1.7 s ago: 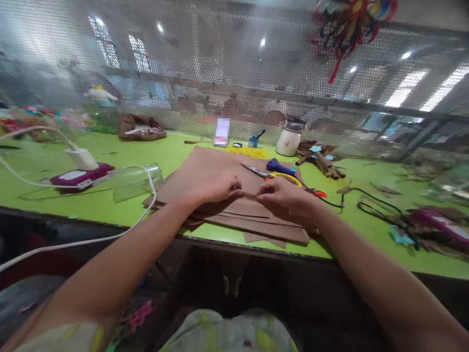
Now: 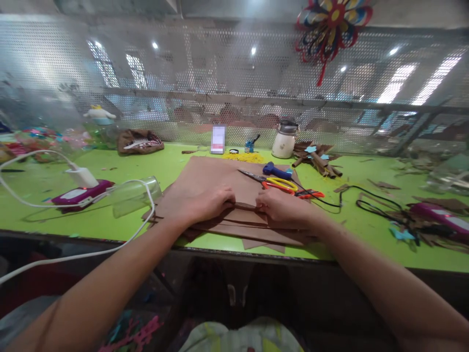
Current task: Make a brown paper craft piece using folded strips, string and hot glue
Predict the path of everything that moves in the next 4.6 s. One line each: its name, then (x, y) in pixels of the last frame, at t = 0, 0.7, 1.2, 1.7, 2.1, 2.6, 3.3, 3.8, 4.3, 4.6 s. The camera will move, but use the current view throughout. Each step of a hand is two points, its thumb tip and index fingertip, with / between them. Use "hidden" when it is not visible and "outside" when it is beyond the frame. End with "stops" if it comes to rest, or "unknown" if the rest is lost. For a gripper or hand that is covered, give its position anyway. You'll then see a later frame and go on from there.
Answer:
folded brown paper strip: (245, 206) (244, 208) (242, 208) (243, 192) (242, 184) (245, 181) (247, 179) (247, 180) (249, 184) (250, 186)
right hand: (265, 213)/(264, 214) (259, 217)/(261, 216) (260, 219)/(259, 218) (261, 199)/(254, 197) (250, 191)/(242, 183) (258, 181)/(252, 174) (252, 179)/(252, 179) (253, 180)/(252, 182) (255, 180)/(256, 183) (257, 178)/(260, 183)

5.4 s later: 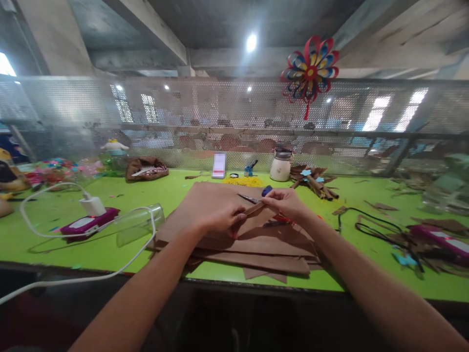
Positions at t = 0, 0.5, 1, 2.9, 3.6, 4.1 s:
folded brown paper strip: (251, 210) (251, 210) (253, 206) (251, 220) (244, 224) (245, 228)
left hand: (250, 217)/(253, 222) (249, 216)/(252, 221) (248, 212)/(244, 221) (240, 195)/(246, 200) (235, 224)/(237, 225) (248, 233)/(245, 232)
right hand: (263, 200)/(266, 205) (263, 200)/(266, 204) (266, 195)/(269, 201) (257, 214)/(249, 215) (254, 230)/(253, 232) (251, 232)/(253, 235)

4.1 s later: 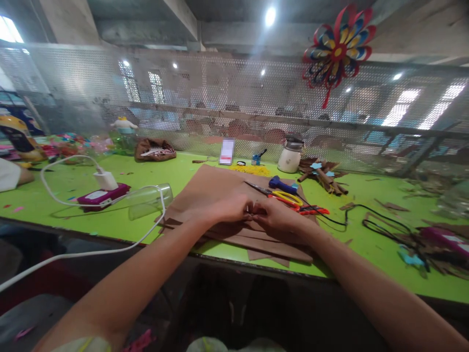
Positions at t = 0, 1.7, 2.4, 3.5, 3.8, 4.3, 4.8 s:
folded brown paper strip: (250, 213) (249, 219) (249, 208) (256, 199) stops
left hand: (253, 218)/(250, 217) (243, 216)/(242, 220) unknown
right hand: (256, 217)/(258, 220) (261, 229)/(261, 227) (262, 210)/(259, 210) (263, 196)/(267, 199) (264, 197)/(269, 200) (269, 191)/(275, 197) (266, 196)/(264, 195)

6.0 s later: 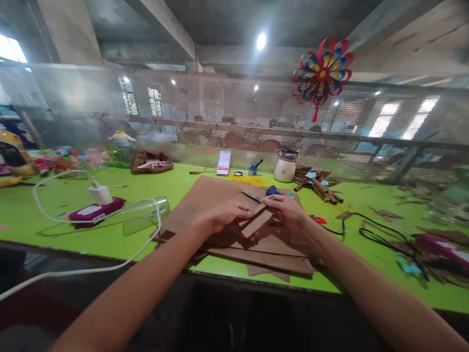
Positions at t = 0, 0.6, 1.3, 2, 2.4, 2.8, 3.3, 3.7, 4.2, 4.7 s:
folded brown paper strip: (256, 220) (257, 206) (258, 210) (254, 219) (249, 224) (246, 229) (249, 225) (249, 224) (250, 232) (251, 234)
left hand: (256, 216)/(261, 223) (252, 205)/(258, 210) (257, 219)/(264, 231) (253, 219)/(254, 218) (246, 225)/(246, 229) (242, 230)/(243, 231) (250, 231)/(248, 231) (245, 231)/(244, 233) (236, 232)/(241, 235) (235, 237)/(241, 238)
right hand: (264, 202)/(263, 202) (271, 194)/(268, 197) (263, 215)/(258, 208) (257, 225)/(253, 228) (255, 229)/(253, 232) (255, 231)/(252, 233) (254, 232)/(255, 235) (259, 234)/(260, 237) (264, 238)/(265, 237) (270, 238)/(267, 238)

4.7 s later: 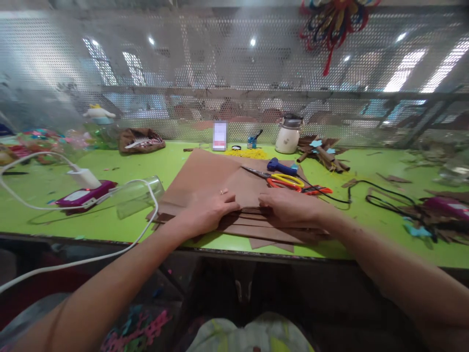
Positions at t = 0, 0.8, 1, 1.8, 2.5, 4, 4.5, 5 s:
folded brown paper strip: (250, 209) (246, 199) (245, 192) (252, 189) (254, 189) (255, 184) (255, 175) (257, 173)
left hand: (233, 213)/(239, 214) (247, 196)/(246, 200) (254, 183)/(253, 202) (256, 189)/(257, 197) (258, 192)/(256, 199) (249, 189)/(245, 194) (246, 182)/(248, 184) (253, 178)/(256, 174)
right hand: (271, 212)/(267, 211) (262, 199)/(261, 201) (264, 191)/(262, 192) (261, 183)/(262, 190) (262, 187)/(263, 192) (264, 185)/(265, 184) (265, 176)/(265, 174) (267, 173)/(266, 172)

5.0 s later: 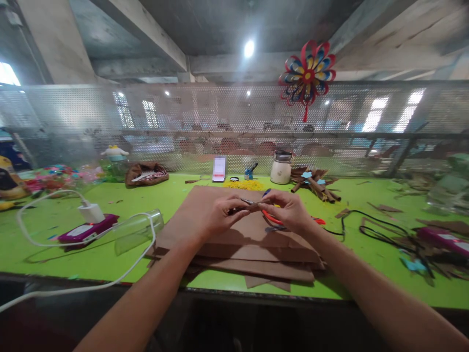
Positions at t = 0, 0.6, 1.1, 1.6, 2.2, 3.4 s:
folded brown paper strip: (253, 206) (252, 215) (255, 217) (248, 208) (250, 208) (257, 229)
left hand: (249, 212)/(252, 207) (247, 220)/(250, 225) (247, 221)/(248, 229) (247, 207)/(248, 213) (246, 208)/(248, 213) (246, 207)/(249, 195)
right hand: (261, 207)/(261, 205) (264, 220)/(252, 205) (263, 229)/(251, 208) (260, 212)/(257, 209) (262, 210)/(258, 206) (255, 226)/(252, 228)

